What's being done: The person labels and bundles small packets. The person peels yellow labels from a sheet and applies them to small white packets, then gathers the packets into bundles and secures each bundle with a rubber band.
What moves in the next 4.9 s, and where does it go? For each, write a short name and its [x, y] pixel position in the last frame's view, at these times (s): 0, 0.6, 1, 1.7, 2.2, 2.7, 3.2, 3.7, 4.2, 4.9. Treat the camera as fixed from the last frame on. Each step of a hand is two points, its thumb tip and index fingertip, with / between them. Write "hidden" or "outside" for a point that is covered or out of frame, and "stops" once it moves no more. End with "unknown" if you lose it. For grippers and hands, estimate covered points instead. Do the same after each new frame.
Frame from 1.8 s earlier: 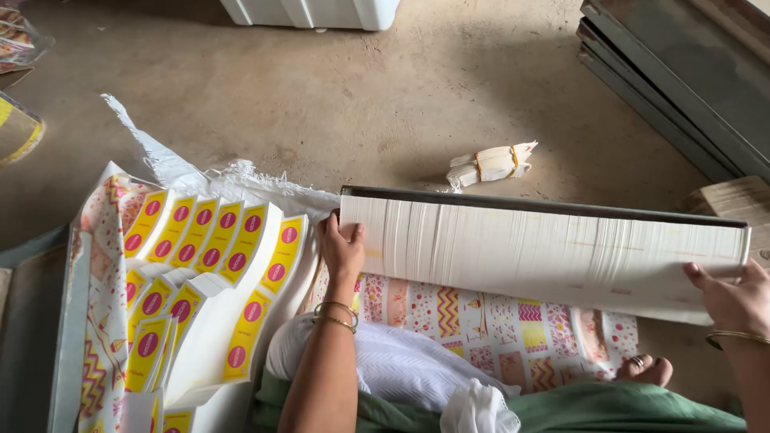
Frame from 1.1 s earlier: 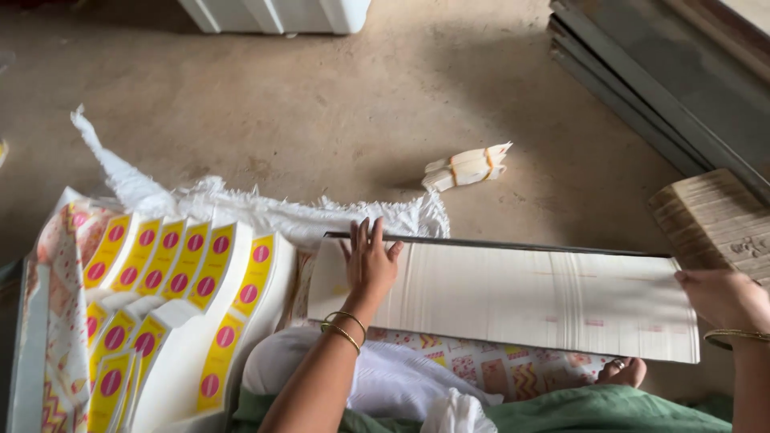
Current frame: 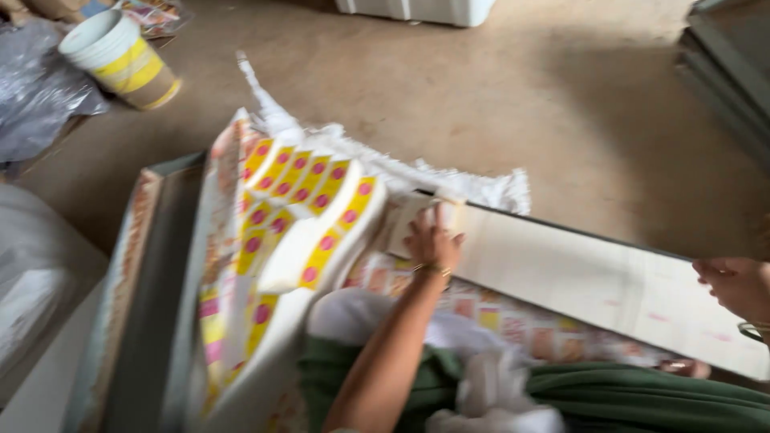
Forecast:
rubber-banded white paper bundle: [445, 214] [390, 147] [426, 192] [487, 227] [548, 227] [629, 218] [631, 286] [741, 290] [714, 245] [763, 345]
left hand: [462, 234]/[437, 204] [393, 181]/[368, 152] [424, 222]/[420, 185] [490, 240]/[490, 207] [542, 256]/[541, 222] [617, 245]/[626, 205] [617, 303]/[639, 270] [709, 316]/[739, 282] [705, 257]/[729, 226] [719, 348]/outside
right hand: [693, 264]/[699, 272] [573, 327]/[562, 329] [733, 301]/[737, 316] [767, 299]/outside outside outside outside outside outside outside

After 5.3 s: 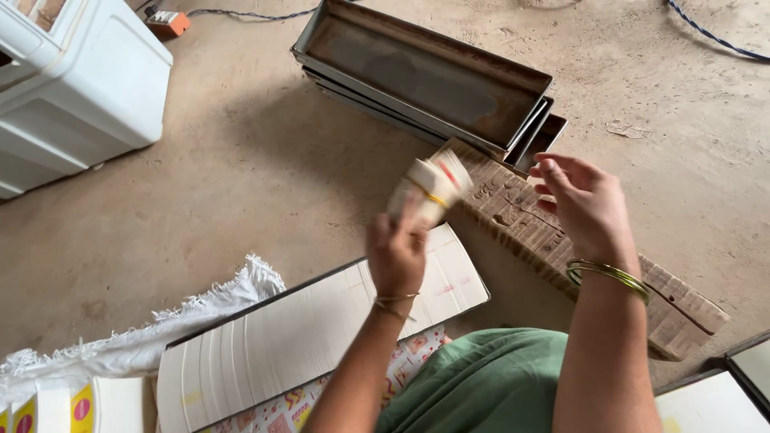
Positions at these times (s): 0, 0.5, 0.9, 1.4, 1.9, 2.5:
rubber-banded white paper bundle: [427, 192] [348, 213] stops
left hand: [427, 223]/[411, 194] [359, 236]/[335, 212] [359, 232]/[339, 211] [445, 211]/[449, 206] [450, 203]/[450, 207] [442, 226]/[432, 204]
right hand: [548, 162]/[539, 158] [460, 236]/[473, 231] [467, 231]/[483, 237] [480, 228]/[487, 231] [484, 224]/[492, 219] [473, 222]/[477, 222]

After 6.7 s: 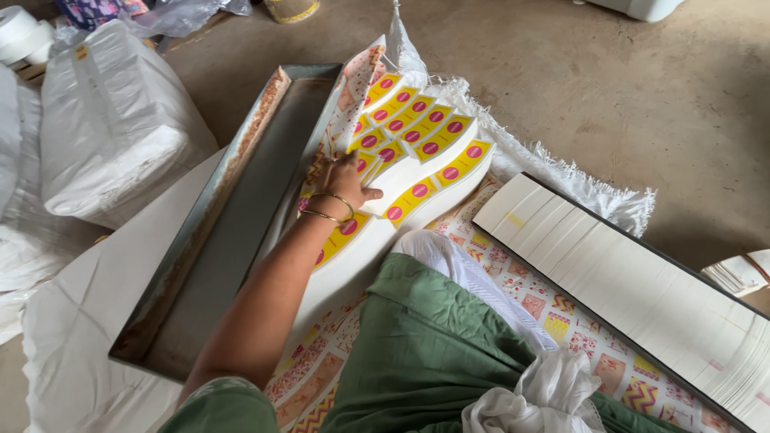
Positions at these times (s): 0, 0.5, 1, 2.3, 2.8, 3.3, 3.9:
thin stack of yellow and pink labels: [356, 188] [365, 188] [462, 205] [582, 379] [618, 370] [602, 371] [423, 302]
left hand: [382, 192]/[358, 156] [382, 200]/[364, 161] [471, 179]/[461, 173] [387, 232]/[378, 212] [413, 210]/[411, 201] [615, 323]/[615, 296] [413, 303]/[415, 293]

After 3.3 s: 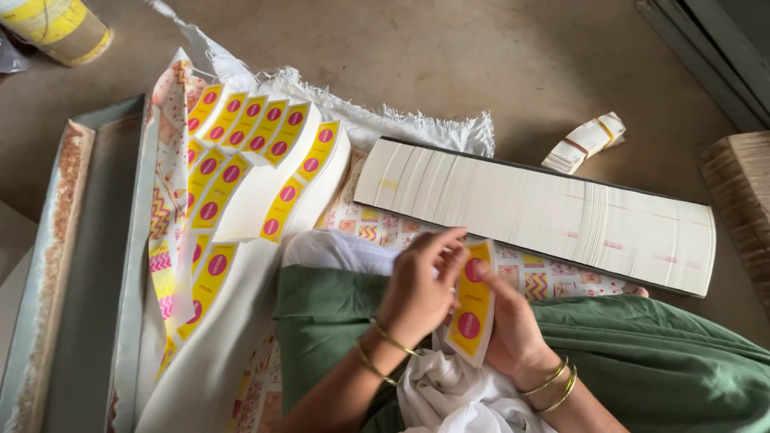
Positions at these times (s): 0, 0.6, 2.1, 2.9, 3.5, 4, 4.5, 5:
thin stack of yellow and pink labels: [473, 301] [308, 314] [569, 171] [736, 233] [720, 235] [728, 239] [730, 241] hidden
left hand: [466, 255]/[460, 232] [302, 319]/[299, 308] [501, 177]/[509, 144] [744, 222]/[728, 155] [735, 224]/[729, 154] [719, 224]/[734, 155] [743, 222]/[737, 159] [755, 231]/[752, 178]
right hand: [484, 269]/[455, 273] [344, 319]/[332, 304] [594, 179]/[588, 180] [746, 219]/[751, 222] [726, 222]/[730, 224] [726, 257]/[731, 256] [727, 218]/[729, 230] [715, 222]/[720, 223]

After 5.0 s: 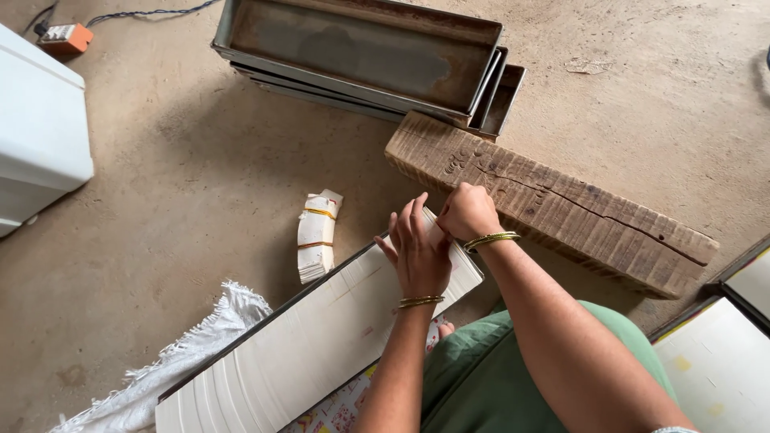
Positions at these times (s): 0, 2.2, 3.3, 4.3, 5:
left hand: [457, 228]/[418, 197] outside outside outside outside

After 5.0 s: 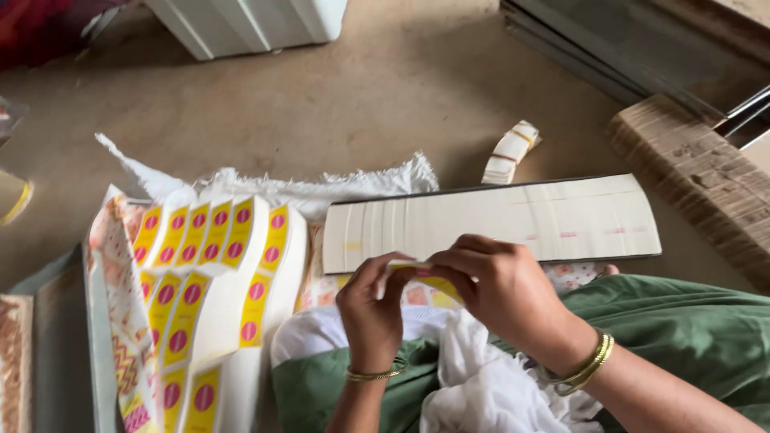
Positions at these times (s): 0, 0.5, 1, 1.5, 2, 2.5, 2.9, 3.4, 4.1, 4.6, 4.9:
thin stack of yellow and pink labels: [427, 275] [625, 277] outside outside outside [691, 185] [667, 189] [652, 190] [654, 197] [652, 197] [656, 190]
left hand: [404, 271]/[403, 258] [605, 272]/[616, 265] outside outside/[767, 281] [748, 218]/[761, 205] [655, 179]/[640, 136] [659, 178]/[631, 122] [662, 173]/[626, 119] [660, 176]/[629, 115] [658, 177]/[626, 116] [649, 178]/[625, 115]
right hand: [440, 277]/[435, 265] [672, 311]/[660, 278] outside outside outside [693, 163]/[702, 160] [665, 167]/[673, 170] [656, 175]/[659, 174] [645, 169]/[649, 172] [651, 193]/[664, 198] [655, 211]/[662, 212]

